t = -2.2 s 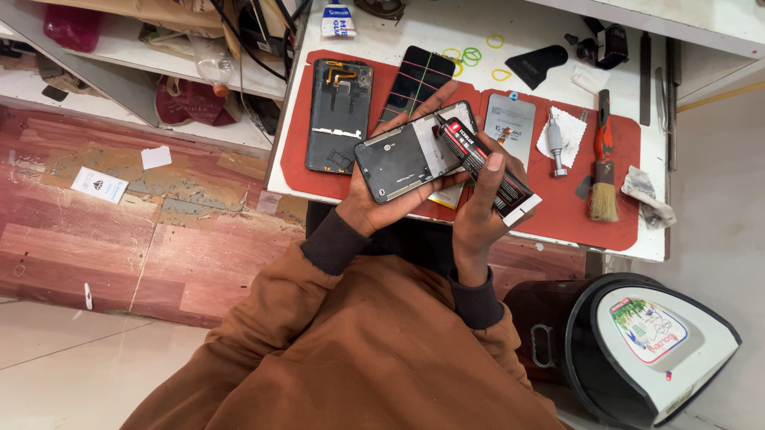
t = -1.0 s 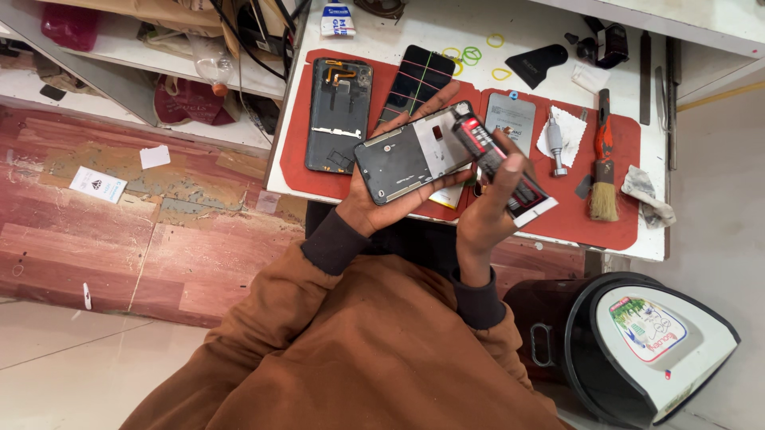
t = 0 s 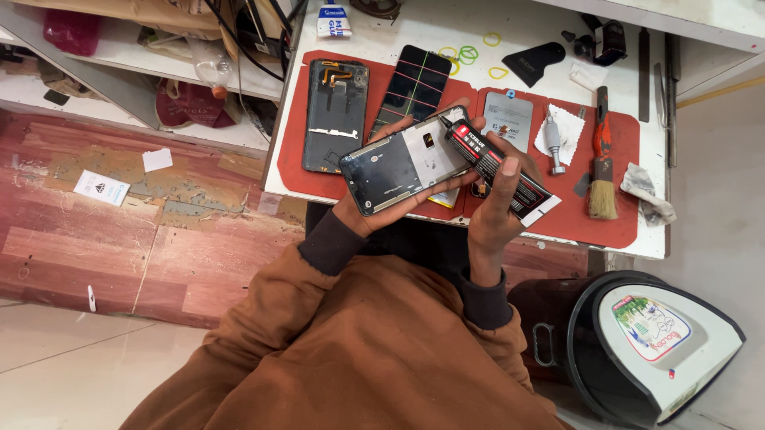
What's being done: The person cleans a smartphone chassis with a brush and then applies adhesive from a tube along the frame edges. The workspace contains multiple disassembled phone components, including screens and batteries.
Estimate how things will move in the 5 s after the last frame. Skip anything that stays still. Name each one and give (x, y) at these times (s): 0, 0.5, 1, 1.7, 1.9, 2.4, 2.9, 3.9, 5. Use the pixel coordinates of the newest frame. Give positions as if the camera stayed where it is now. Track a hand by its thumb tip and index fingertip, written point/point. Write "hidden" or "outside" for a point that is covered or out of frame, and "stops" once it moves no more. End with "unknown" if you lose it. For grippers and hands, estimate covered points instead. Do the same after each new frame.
black and red adhesive tube: (501, 171) (504, 170) (506, 169) (510, 169) stops
right hand: (511, 164)/(496, 142) (513, 164)/(496, 140) (516, 164)/(500, 141) (521, 162)/(504, 139) (519, 163)/(505, 140) (519, 161)/(505, 138) (520, 161)/(504, 138) (525, 159)/(509, 137) (526, 160)/(515, 142)

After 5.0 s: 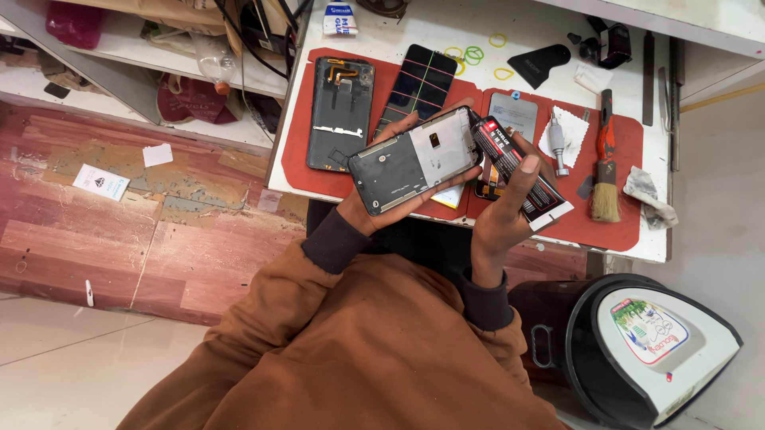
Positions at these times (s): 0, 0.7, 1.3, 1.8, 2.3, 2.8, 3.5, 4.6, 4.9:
black and silver phone chassis: (414, 160) (416, 151) (452, 129) (439, 134) (424, 143) (433, 154) stops
black and red adhesive tube: (520, 172) (552, 175) (559, 178) (561, 176) (544, 137) (488, 153) (462, 157) (456, 159) (464, 157)
left hand: (410, 113)/(462, 114) (413, 94)/(431, 65) (503, 150)/(475, 75) (471, 110)/(443, 56) (411, 78)/(424, 64) (370, 82)/(447, 76) (389, 90)/(450, 81) stops
right hand: (532, 161)/(520, 143) (582, 184)/(556, 147) (594, 189)/(568, 151) (591, 184)/(564, 143) (573, 132)/(538, 104) (504, 148)/(486, 115) (455, 151)/(454, 125) (450, 154)/(449, 126) (457, 150)/(458, 124)

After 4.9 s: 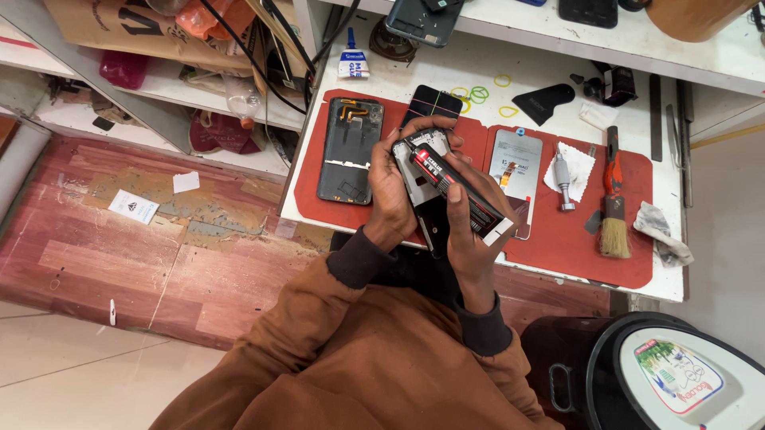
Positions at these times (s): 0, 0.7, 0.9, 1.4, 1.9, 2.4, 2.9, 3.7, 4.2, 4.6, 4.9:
black and red adhesive tube: (459, 192) (460, 192) (464, 192) (461, 193) (464, 191) (466, 190) (472, 189) stops
right hand: (452, 186)/(454, 161) (452, 186)/(455, 160) (456, 185)/(458, 162) (455, 186)/(457, 162) (457, 185)/(460, 161) (457, 183)/(460, 160) (463, 181)/(467, 158) (466, 178)/(467, 157) stops

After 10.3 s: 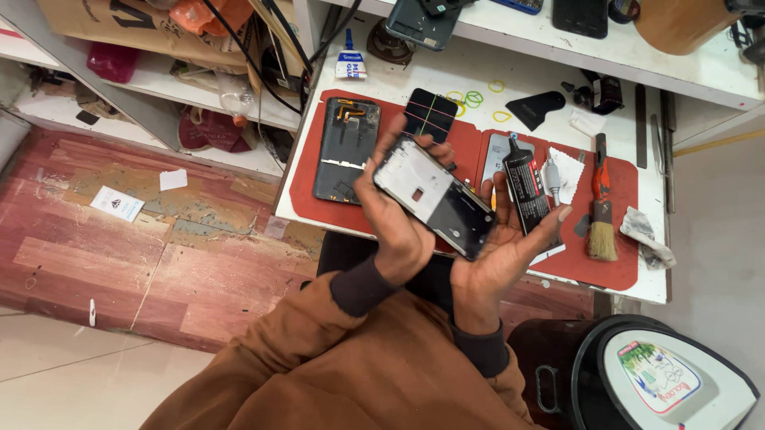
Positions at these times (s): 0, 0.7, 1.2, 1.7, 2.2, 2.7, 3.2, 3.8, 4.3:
black and silver phone chassis: (435, 197) (433, 198) (425, 170) stops
black and red adhesive tube: (530, 197) (569, 175) (465, 213) (441, 212) (438, 212) (439, 212) (436, 214) (446, 210) (448, 211)
left hand: (367, 161)/(403, 118) (415, 154)/(479, 154) (412, 134)/(458, 122) stops
right hand: (566, 219)/(548, 182) (604, 181)/(577, 155) (472, 209)/(461, 180) (438, 205)/(432, 179) (434, 206)/(429, 182) (436, 204)/(430, 180) (433, 206)/(428, 182) (443, 203)/(436, 179) (445, 203)/(438, 179)

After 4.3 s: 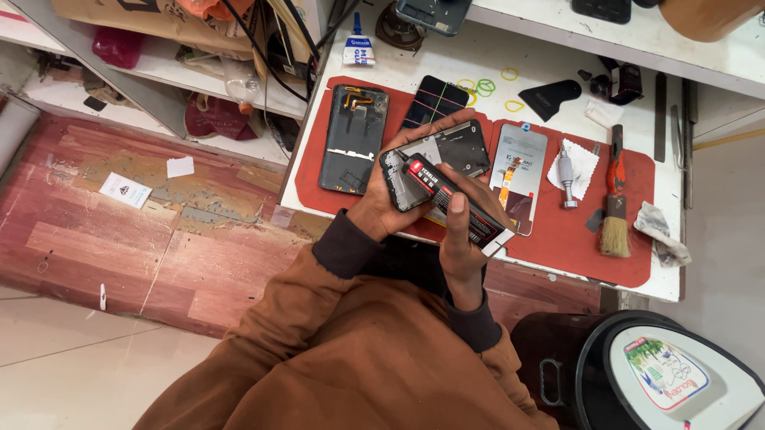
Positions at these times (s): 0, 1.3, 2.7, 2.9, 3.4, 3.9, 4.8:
black and red adhesive tube: (458, 203) (463, 201) (467, 200) (463, 200) (470, 199) (470, 199) (478, 198)
right hand: (456, 196)/(448, 170) (463, 192)/(455, 169) (468, 189)/(460, 167) (466, 191)/(459, 168) (472, 187)/(464, 167) (473, 187)/(466, 166) (480, 184)/(471, 164)

